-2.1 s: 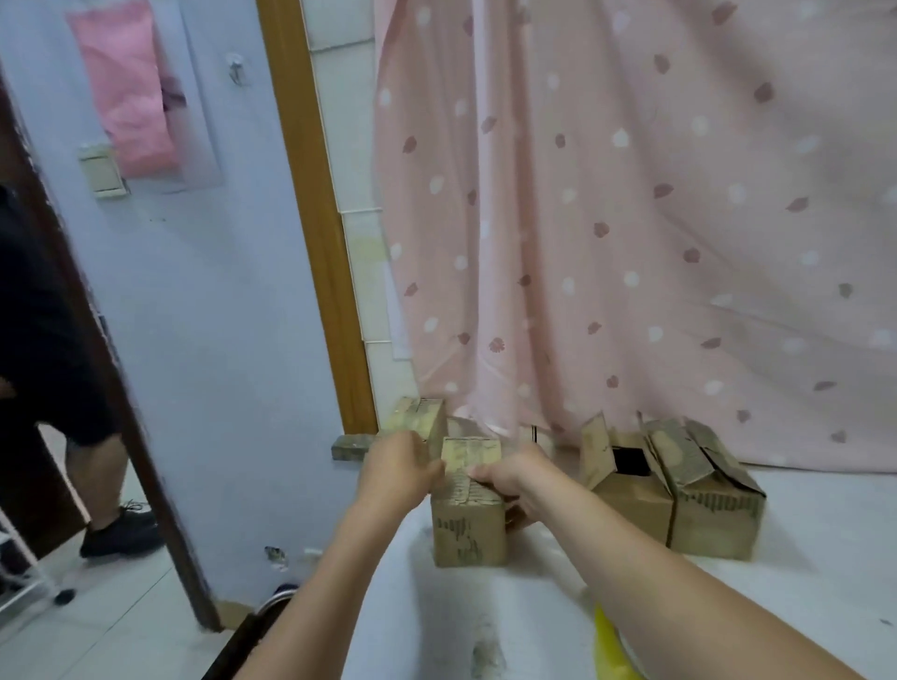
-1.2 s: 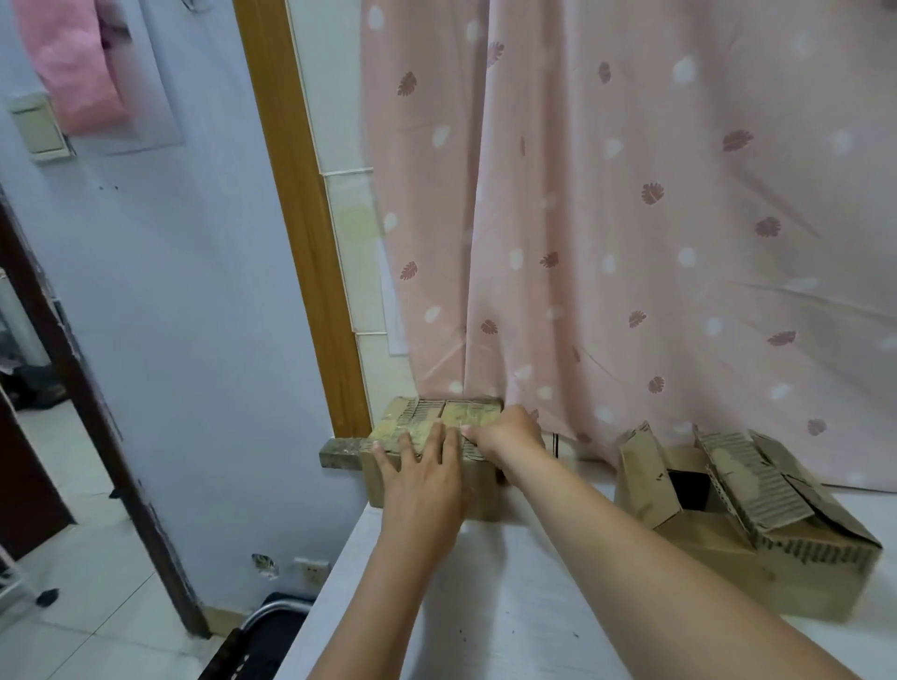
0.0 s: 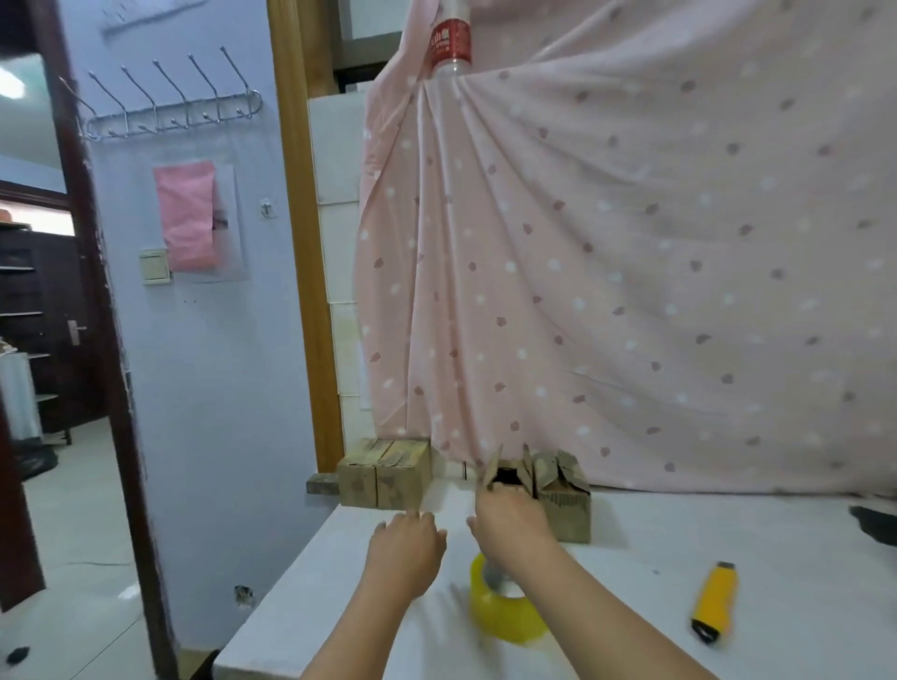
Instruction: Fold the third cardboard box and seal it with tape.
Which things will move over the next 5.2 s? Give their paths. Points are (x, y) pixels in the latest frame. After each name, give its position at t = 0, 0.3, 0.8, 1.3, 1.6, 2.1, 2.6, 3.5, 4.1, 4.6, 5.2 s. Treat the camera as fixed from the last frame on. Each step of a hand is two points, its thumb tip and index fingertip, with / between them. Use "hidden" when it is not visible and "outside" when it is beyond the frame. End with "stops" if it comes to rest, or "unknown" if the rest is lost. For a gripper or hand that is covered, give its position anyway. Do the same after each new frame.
small cardboard box with corrugated flaps: (563, 498) (563, 498) (565, 496) (595, 527) (619, 546) (640, 570) (635, 567) (623, 562) (620, 561) (622, 558) (613, 568)
left hand: (436, 522)/(427, 526) (522, 535)/(519, 535) (575, 508)/(540, 480) (608, 519)/(574, 483) (629, 545)/(596, 499) (624, 561)/(618, 504) (624, 558)/(609, 501) (618, 556)/(610, 507) (606, 573)/(605, 525) (602, 604)/(601, 549) (545, 554)/(546, 534)
right hand: (476, 511)/(486, 500) (581, 539)/(576, 530) (606, 486)/(606, 495) (643, 535)/(622, 531) (675, 536)/(646, 537) (639, 537)/(637, 521) (642, 524)/(636, 511) (634, 556)/(630, 560) (635, 570)/(631, 545) (633, 554)/(623, 520) (609, 549)/(606, 517)

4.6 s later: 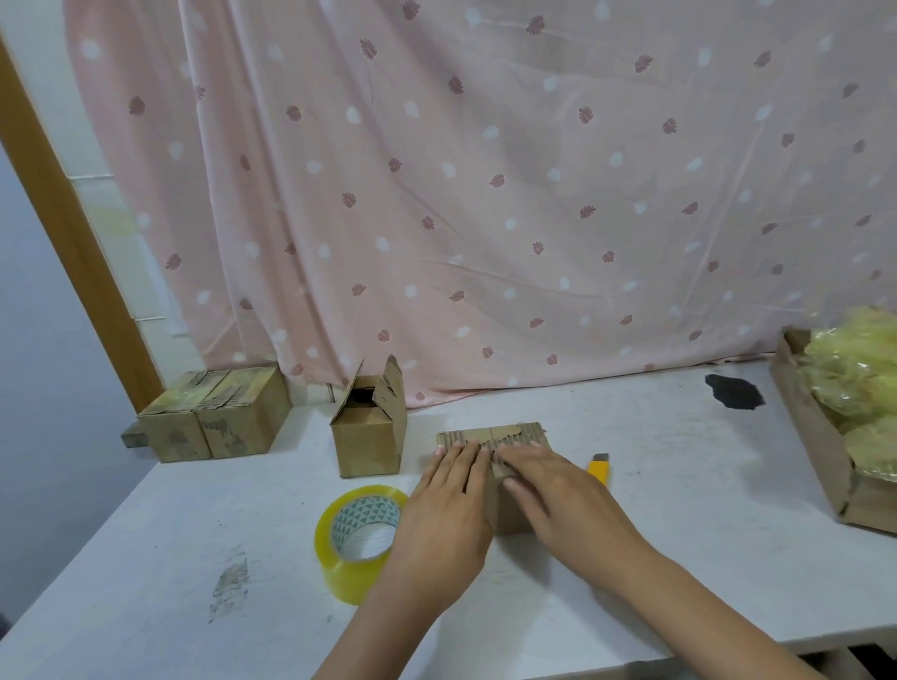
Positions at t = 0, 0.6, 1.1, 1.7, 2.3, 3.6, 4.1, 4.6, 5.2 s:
small cardboard box with corrugated flaps: (498, 477) (487, 490) (485, 492) (509, 494) stops
yellow packing tape roll: (369, 541) (373, 548) (370, 532) (367, 515) (422, 495) (413, 503) (413, 504) (416, 518) (405, 490)
left hand: (473, 535)/(475, 472) (401, 503)/(406, 473) (379, 552)/(377, 533) (374, 503)/(384, 498) (450, 477)/(440, 398) (456, 470)/(463, 436) (453, 473)/(466, 440) (448, 484)/(472, 455) (432, 478)/(469, 451)
right hand: (505, 481)/(496, 442) (479, 477)/(479, 437) (458, 460)/(476, 409) (417, 486)/(422, 494) (473, 437)/(484, 444) (516, 413)/(522, 412) (515, 425)/(525, 425) (512, 433)/(526, 416) (512, 435)/(535, 450)

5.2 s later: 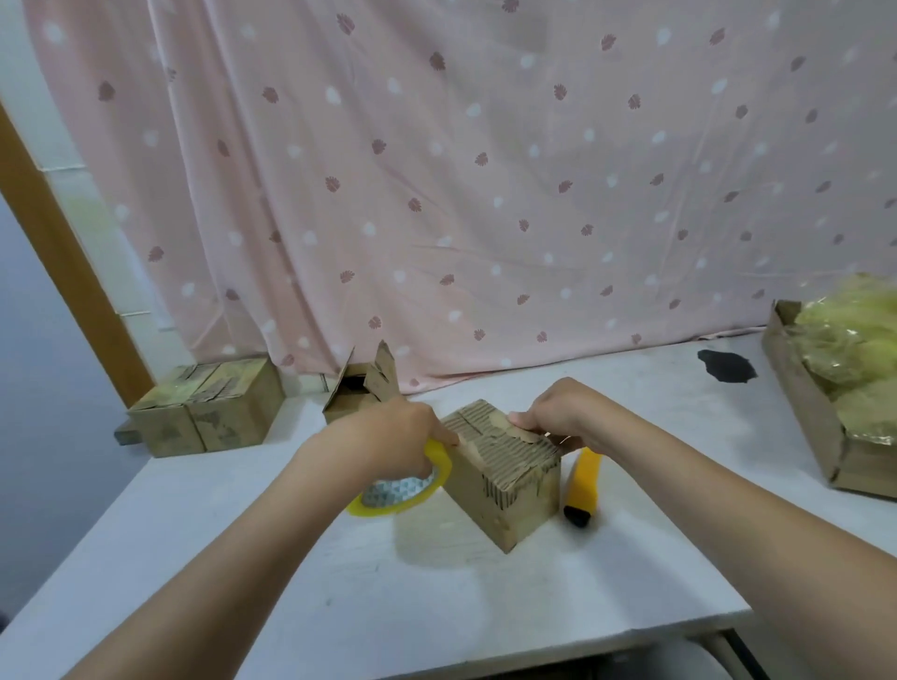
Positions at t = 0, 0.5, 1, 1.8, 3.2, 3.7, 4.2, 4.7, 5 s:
small cardboard box with corrugated flaps: (502, 474) (495, 481) (493, 485) (485, 487) stops
yellow packing tape roll: (399, 474) (401, 473) (406, 486) (397, 491) (392, 500) stops
yellow utility knife: (583, 482) (583, 482) (583, 482) (583, 482) (583, 482) (560, 418) (476, 445) (471, 458) (459, 461)
left hand: (426, 461)/(463, 433) (426, 460)/(463, 434) (435, 469)/(459, 431) (402, 473)/(441, 432) (427, 431)/(436, 442) (417, 428)/(429, 451) (425, 437)/(423, 446) stops
right hand: (505, 416)/(529, 430) (474, 462)/(492, 439) (454, 479)/(460, 415) (452, 497)/(457, 415) (567, 421)/(592, 418) (565, 395)/(572, 411) (473, 439)/(468, 423) (475, 443)/(470, 445) (467, 444)/(463, 445)

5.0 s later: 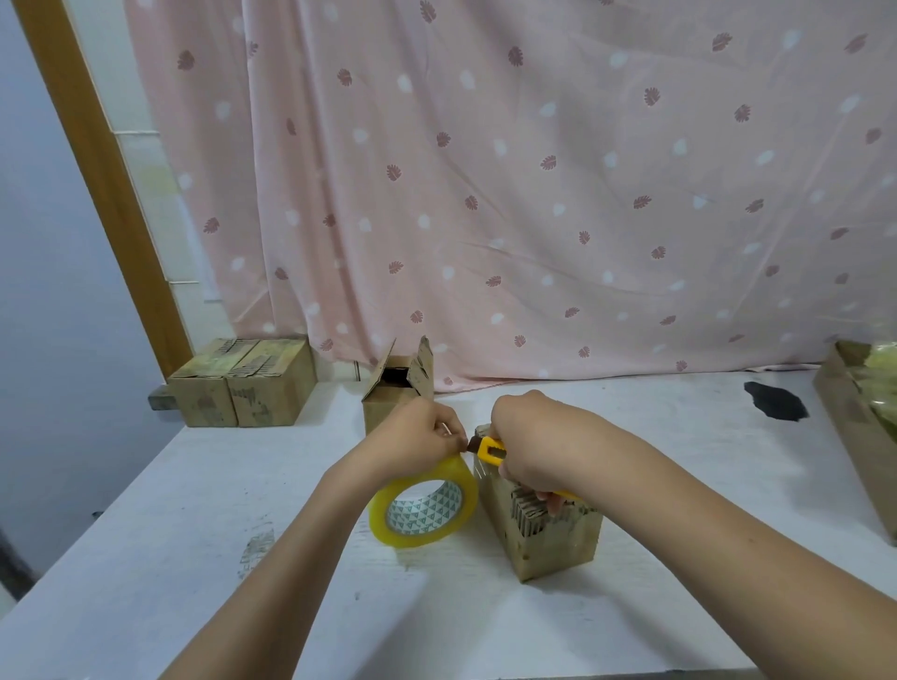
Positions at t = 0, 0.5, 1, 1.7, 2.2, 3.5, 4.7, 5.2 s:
yellow packing tape roll: (423, 501) (427, 502) (426, 501) (426, 504) (424, 504) (401, 470) (432, 460) (438, 448)
yellow utility knife: (533, 472) (494, 471) (596, 457) (636, 499) (687, 513) stops
left hand: (468, 437)/(466, 447) (460, 437)/(467, 453) (469, 437)/(469, 449) (472, 444)/(471, 453) (466, 443)/(467, 454) (449, 405)/(453, 412) (461, 451)/(458, 388) (468, 440)/(466, 381)
right hand: (518, 453)/(514, 453) (522, 463)/(499, 458) (561, 425)/(536, 417) (614, 470)/(623, 464) (476, 445)/(504, 413) (447, 410)/(458, 430) (485, 401)/(491, 420) (487, 392)/(494, 408)

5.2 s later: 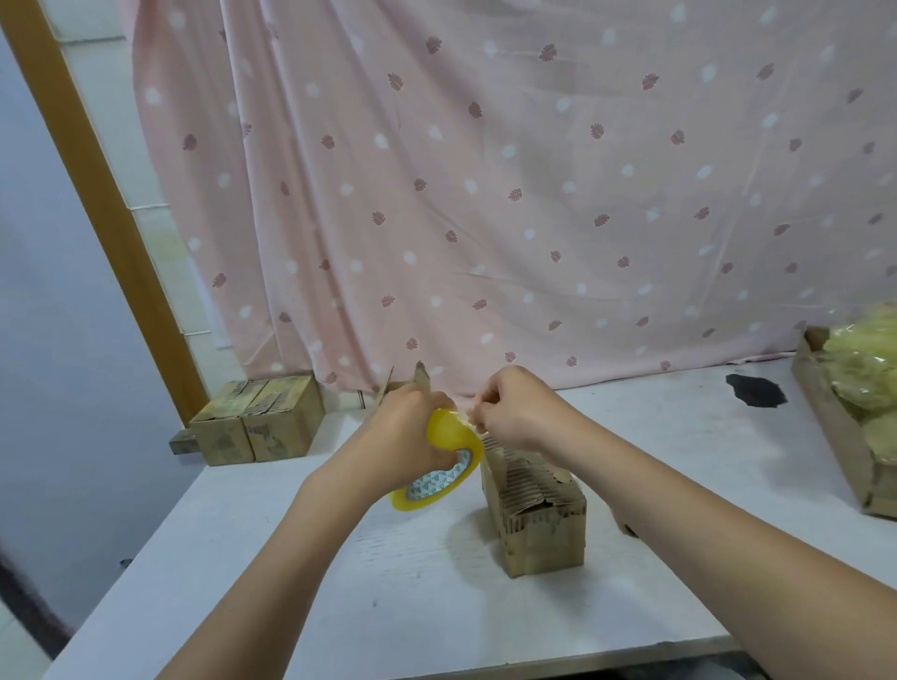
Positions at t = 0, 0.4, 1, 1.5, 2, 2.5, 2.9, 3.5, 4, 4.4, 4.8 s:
yellow packing tape roll: (436, 461) (436, 467) (428, 456) (432, 459) (443, 465) (436, 472) (442, 483) (447, 490) (450, 496) stops
left hand: (461, 451)/(456, 399) (459, 451)/(453, 399) (458, 461)/(460, 402) (451, 464)/(459, 423) (444, 450)/(479, 410) (455, 451)/(492, 421) (452, 461)/(501, 439) (457, 466)/(510, 447) stops
right hand: (475, 406)/(483, 420) (470, 423)/(477, 418) (490, 425)/(493, 420) (510, 429)/(508, 426) (534, 420)/(533, 417) (550, 434)/(550, 434) (559, 446)/(562, 444) (563, 445)/(568, 446) (557, 446)/(569, 444) (559, 428)/(552, 435) (562, 449)/(571, 472)

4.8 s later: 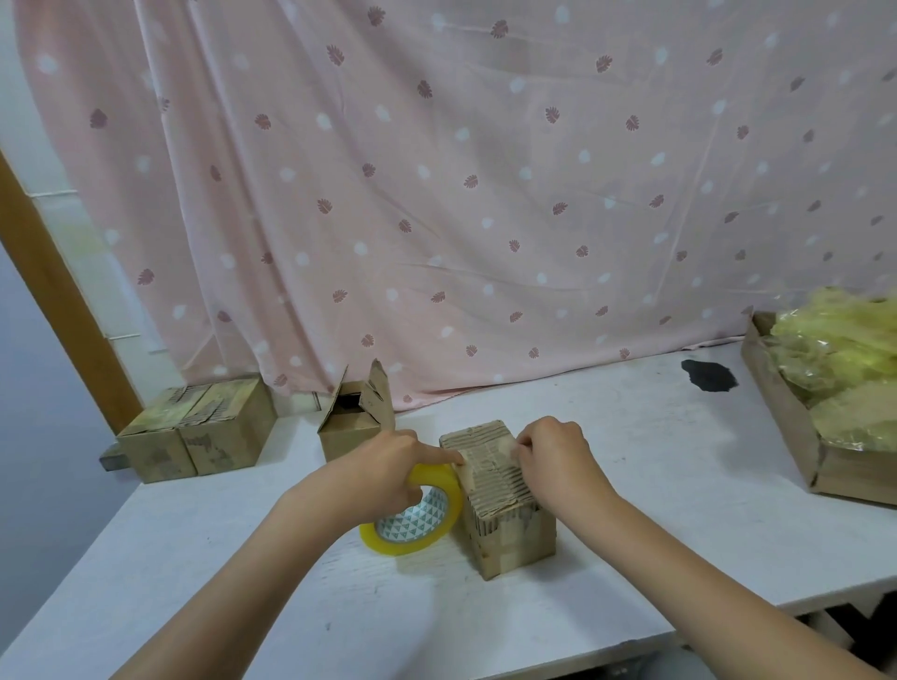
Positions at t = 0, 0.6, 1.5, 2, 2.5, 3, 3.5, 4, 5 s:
yellow packing tape roll: (411, 508) (412, 511) (416, 509) (408, 514) (393, 527) (394, 525) (408, 511) (384, 506) (402, 502)
left hand: (419, 476)/(472, 441) (422, 481)/(470, 441) (426, 493)/(451, 455) (408, 495)/(454, 451) (410, 498)/(456, 456) (412, 500)/(453, 456) (405, 509)/(434, 453) (387, 496)/(435, 453) (410, 467)/(483, 450)
right hand: (524, 446)/(533, 470) (509, 427)/(511, 437) (462, 503)/(469, 436) (462, 495)/(468, 436) (465, 468)/(473, 434) (449, 464)/(483, 452) (461, 461)/(498, 444) (465, 454)/(501, 450) (513, 450)/(528, 445)

